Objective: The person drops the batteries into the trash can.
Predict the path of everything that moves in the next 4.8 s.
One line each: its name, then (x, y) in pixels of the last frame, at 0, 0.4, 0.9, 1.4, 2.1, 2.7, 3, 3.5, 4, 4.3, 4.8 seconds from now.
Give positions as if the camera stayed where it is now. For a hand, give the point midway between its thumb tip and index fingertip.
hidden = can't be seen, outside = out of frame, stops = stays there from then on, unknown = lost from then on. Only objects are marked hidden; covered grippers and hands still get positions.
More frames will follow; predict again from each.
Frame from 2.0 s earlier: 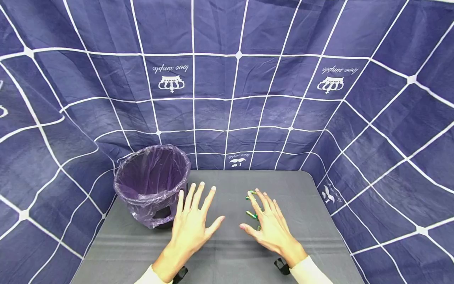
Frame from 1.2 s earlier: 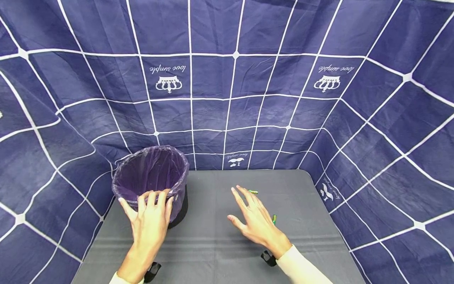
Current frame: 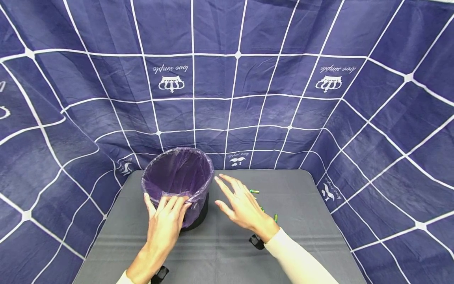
black trash can with purple liner: (178, 188) (193, 189) (202, 192) stops
green and gold battery: hidden hidden hidden hidden hidden (283, 235) (283, 235) (283, 235) (280, 235) (280, 236) (278, 224)
left hand: (184, 203) (194, 209) (193, 214) (187, 204) (181, 177) (178, 173) stops
right hand: (212, 192) (221, 191) (224, 198) (218, 202) (228, 197) (254, 197) (266, 208) (278, 234) (277, 241) (279, 242) (277, 229)

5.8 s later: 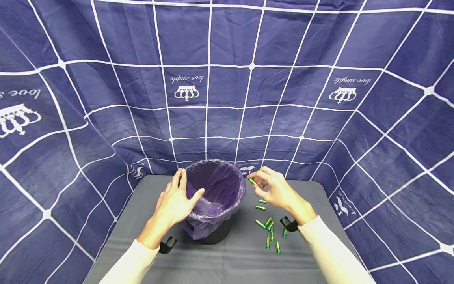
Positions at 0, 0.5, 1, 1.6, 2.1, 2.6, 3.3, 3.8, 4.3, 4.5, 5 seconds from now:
green and gold battery: (252, 181) (231, 166) (222, 161) (220, 209) stops
right hand: (250, 184) (228, 168) (219, 163) (220, 167) (231, 172) (246, 181) (267, 206) (265, 224) (259, 230) stops

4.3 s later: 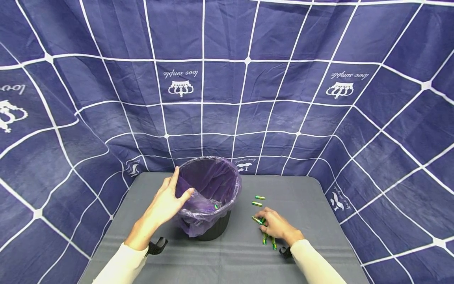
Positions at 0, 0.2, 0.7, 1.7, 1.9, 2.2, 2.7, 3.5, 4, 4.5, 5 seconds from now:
green and gold battery: (257, 220) (256, 220) (255, 220) (258, 209) (258, 205) (257, 197) (254, 181) (227, 164) (220, 162) (217, 204) (217, 204)
right hand: (256, 226) (254, 225) (253, 224) (257, 214) (257, 209) (256, 198) (252, 182) (224, 165) (216, 163) (225, 164) (242, 170)

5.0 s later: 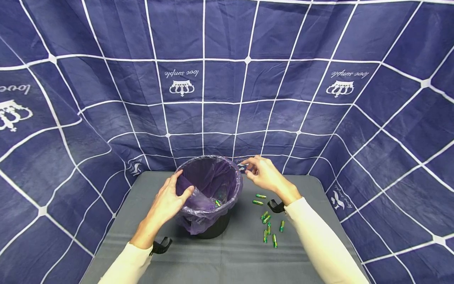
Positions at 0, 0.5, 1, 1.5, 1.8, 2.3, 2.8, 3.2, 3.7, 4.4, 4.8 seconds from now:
green and gold battery: (282, 226) (282, 226) (282, 226) (282, 226) (282, 226) (282, 225) (281, 223) (277, 214) (269, 206) (259, 192) (254, 186)
right hand: (242, 169) (259, 187) (272, 210) (276, 225) (276, 229) (277, 230) (276, 228) (273, 220) (266, 210) (255, 196) (249, 190)

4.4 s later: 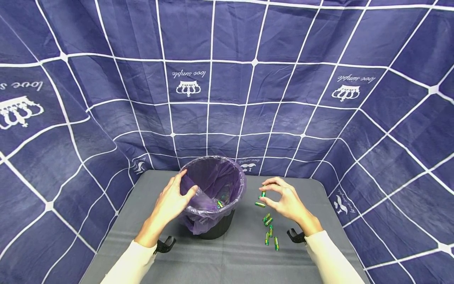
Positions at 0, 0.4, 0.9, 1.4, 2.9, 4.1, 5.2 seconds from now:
green and gold battery: (263, 193) (258, 187) (247, 177) (234, 168) (219, 204) stops
right hand: (259, 197) (253, 191) (242, 180) (228, 171) (233, 170) (260, 201) (274, 226)

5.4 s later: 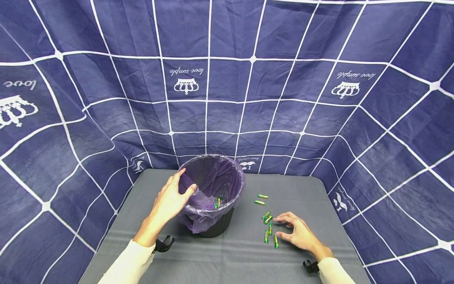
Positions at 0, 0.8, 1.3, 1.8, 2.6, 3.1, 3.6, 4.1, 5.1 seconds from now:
green and gold battery: (276, 241) (276, 241) (276, 241) (277, 241) (272, 224) (265, 204) (258, 183) (245, 168) (224, 158)
right hand: (274, 231) (271, 246) (272, 246) (273, 245) (269, 227) (261, 207) (254, 186) (241, 170) (219, 159)

